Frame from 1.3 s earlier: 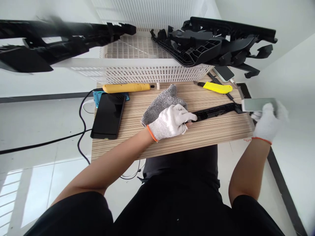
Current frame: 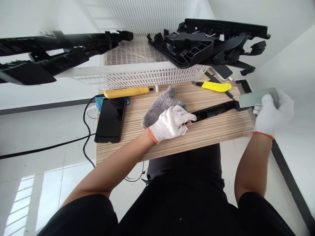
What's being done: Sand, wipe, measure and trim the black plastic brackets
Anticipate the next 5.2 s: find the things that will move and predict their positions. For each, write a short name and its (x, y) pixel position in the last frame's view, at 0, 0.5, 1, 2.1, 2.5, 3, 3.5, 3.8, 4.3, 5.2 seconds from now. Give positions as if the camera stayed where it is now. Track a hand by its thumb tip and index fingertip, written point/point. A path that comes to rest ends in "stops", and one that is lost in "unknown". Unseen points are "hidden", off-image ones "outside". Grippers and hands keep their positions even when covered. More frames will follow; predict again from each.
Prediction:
green and white sanding block: (258, 98) (253, 98) (235, 102) (239, 101) (237, 101) (241, 101) (217, 103) (219, 102) (209, 106) (215, 103)
right hand: (263, 98)/(267, 89) (256, 99)/(261, 92) (240, 102)/(252, 91) (242, 102)/(251, 92) (242, 103)/(259, 91) (240, 103)/(257, 91) (220, 104)/(234, 90) (219, 103)/(234, 89) (214, 104)/(223, 91) (218, 101)/(228, 89)

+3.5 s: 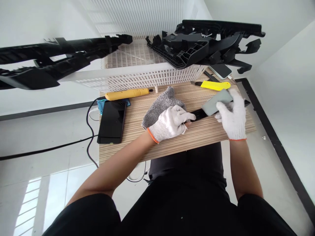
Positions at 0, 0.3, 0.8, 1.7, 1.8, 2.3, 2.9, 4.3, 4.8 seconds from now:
green and white sanding block: (217, 102) (219, 101) (209, 105) (215, 102) (217, 100) (217, 101) (207, 110) (221, 101) (216, 104)
left hand: (187, 121)/(194, 118) (188, 121)/(194, 118) (186, 121)/(194, 118) (186, 121)/(194, 119) (185, 122)/(194, 119) (192, 122)/(193, 121) (191, 121)/(193, 122) (191, 121)/(191, 123) (190, 122)/(190, 124)
right hand: (220, 103)/(233, 88) (219, 102)/(234, 88) (213, 103)/(222, 90) (218, 100)/(228, 88) (217, 99)/(227, 86) (215, 101)/(223, 88) (210, 105)/(216, 93) (220, 102)/(229, 91) (217, 104)/(224, 93)

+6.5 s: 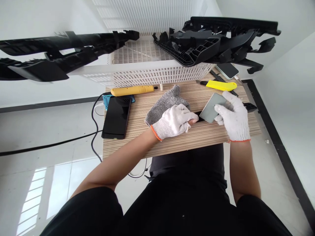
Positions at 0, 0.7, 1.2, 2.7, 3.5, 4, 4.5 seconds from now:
green and white sanding block: (213, 108) (212, 110) (220, 105) (235, 103) (230, 105) (226, 106) (227, 106)
right hand: (213, 108)/(219, 95) (214, 109)/(220, 96) (222, 105)/(229, 93) (233, 105)/(245, 94) (234, 105)/(244, 95) (230, 106)/(239, 96) (232, 106)/(241, 96)

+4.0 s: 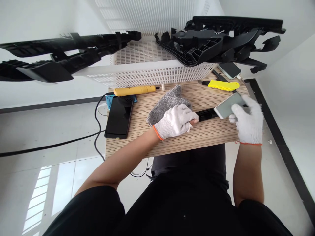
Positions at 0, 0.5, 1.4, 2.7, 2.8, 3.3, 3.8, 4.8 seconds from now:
green and white sanding block: (229, 106) (230, 106) (237, 105) (268, 104) (259, 103) (267, 102) (286, 105) (227, 102)
right hand: (233, 106)/(242, 96) (235, 106)/(244, 96) (239, 106)/(248, 99) (269, 108)/(281, 103) (265, 106)/(276, 101) (272, 108)/(285, 100) (284, 109)/(300, 102) (233, 100)/(244, 88)

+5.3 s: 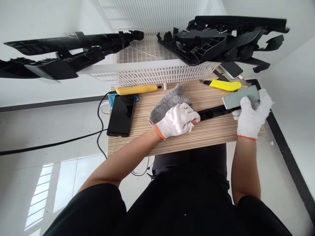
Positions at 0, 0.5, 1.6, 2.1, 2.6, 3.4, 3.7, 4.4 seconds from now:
green and white sanding block: (241, 98) (252, 97) (244, 96) (234, 103) (223, 111) (249, 104) (251, 104) (235, 107)
right hand: (238, 100)/(254, 89) (250, 101)/(268, 90) (246, 100)/(262, 88) unknown

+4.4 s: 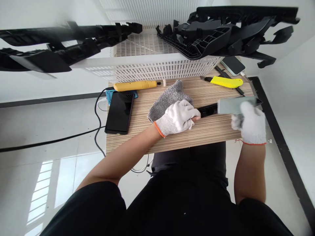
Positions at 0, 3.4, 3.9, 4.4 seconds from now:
green and white sanding block: (236, 106) (282, 95) (192, 117) (238, 97)
long black plastic bracket: (221, 108) (223, 107) (223, 106) (254, 94)
right hand: (246, 100)/(244, 108) (283, 101)/(286, 98) (193, 123)/(199, 121) (232, 95)/(238, 92)

